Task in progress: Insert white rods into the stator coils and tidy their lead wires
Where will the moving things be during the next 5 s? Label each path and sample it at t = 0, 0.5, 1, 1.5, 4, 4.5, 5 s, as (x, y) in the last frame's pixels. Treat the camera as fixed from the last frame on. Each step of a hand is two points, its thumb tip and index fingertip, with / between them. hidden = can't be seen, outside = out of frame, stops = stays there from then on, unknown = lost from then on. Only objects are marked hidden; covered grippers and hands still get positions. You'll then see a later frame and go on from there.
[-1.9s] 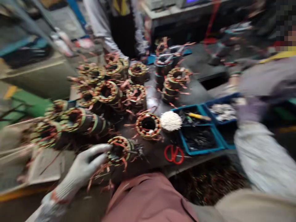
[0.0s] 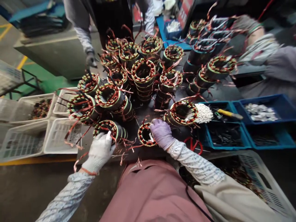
copper-wound stator with white rods: (147, 134) (150, 135) (151, 135) (149, 134) (161, 135) stops
stack of green-laced stators: (106, 131) (106, 134) (106, 134) (106, 134) (103, 133) (136, 126) (144, 93)
left hand: (113, 145)/(110, 135) (149, 130)/(150, 124) (157, 132)/(153, 135) (154, 144)/(154, 141) unknown
right hand: (152, 129)/(151, 129) (152, 131)/(147, 130) (155, 149)/(152, 132) (154, 147)/(153, 134) (107, 144)/(106, 143) (141, 141)/(139, 133) (140, 105)/(140, 98)

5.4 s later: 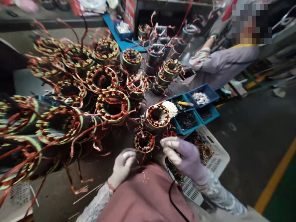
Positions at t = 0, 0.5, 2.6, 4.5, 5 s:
copper-wound stator with white rods: (145, 141) (135, 150) (126, 155) (127, 149) (126, 148)
right hand: (162, 145)/(158, 141) (150, 150)/(148, 146) (118, 152)/(115, 147) (135, 152)/(131, 147) (133, 151)/(130, 144)

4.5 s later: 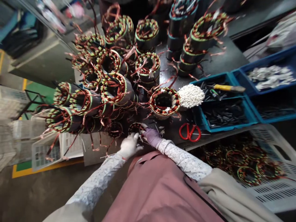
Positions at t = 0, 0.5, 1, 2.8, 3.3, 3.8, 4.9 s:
stack of stators with white rods: (165, 102) (165, 102) (165, 102) (143, 115) (141, 112) hidden (142, 118)
left hand: (141, 145)/(139, 134) (143, 135)/(141, 136) (141, 139)/(140, 136) (142, 123)/(151, 119) unknown
right hand: (141, 135)/(139, 130) (139, 134)/(139, 128) (124, 124)/(125, 125) (162, 124)/(158, 123) (163, 124)/(161, 125) (232, 109)/(233, 105) (197, 125)/(190, 123)

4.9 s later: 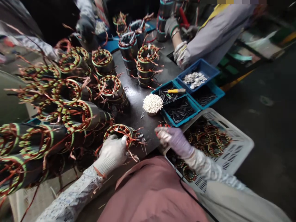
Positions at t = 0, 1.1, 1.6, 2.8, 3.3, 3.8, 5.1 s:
right hand: (161, 128)/(158, 127) (174, 114)/(174, 112) (157, 126)/(154, 127) (171, 114)/(168, 113) (179, 108)/(180, 107) unknown

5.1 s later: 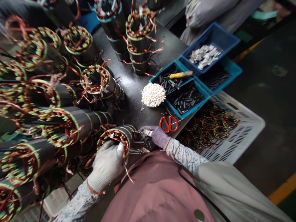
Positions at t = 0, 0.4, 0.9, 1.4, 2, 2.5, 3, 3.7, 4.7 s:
left hand: (121, 154)/(125, 144) (121, 155)/(125, 145) (121, 154)/(125, 147) (123, 154)/(125, 147) (121, 154)/(124, 148) (123, 155)/(124, 148) (121, 155)/(123, 149) (121, 156)/(121, 149) (123, 155)/(120, 151)
right hand: (141, 131)/(140, 130) (137, 132)/(135, 130) (140, 132)/(135, 130) (141, 131)/(137, 129) (137, 133)/(139, 132) (141, 132)/(142, 137) (135, 135)/(135, 136) (133, 130)/(135, 137) (134, 134)/(132, 133)

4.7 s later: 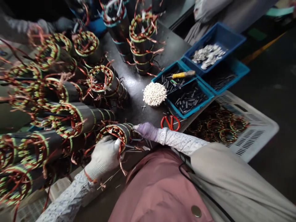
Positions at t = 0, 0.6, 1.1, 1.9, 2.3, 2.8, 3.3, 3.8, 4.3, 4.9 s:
stack of stators with white rods: (113, 137) (115, 135) (113, 137) (116, 134) (115, 134) (119, 136) (113, 138) (114, 142) (116, 142) (114, 141)
left hand: (124, 149)/(122, 145) (124, 149)/(121, 147) (123, 151)/(121, 146) (123, 144)/(122, 142) (124, 146)/(123, 141) (129, 148)/(126, 142) (109, 135)/(114, 131) (109, 140)/(110, 132) (118, 156)/(124, 147) (112, 154)/(117, 147)
right hand: (135, 131)/(134, 130) (184, 102)/(181, 101) unknown

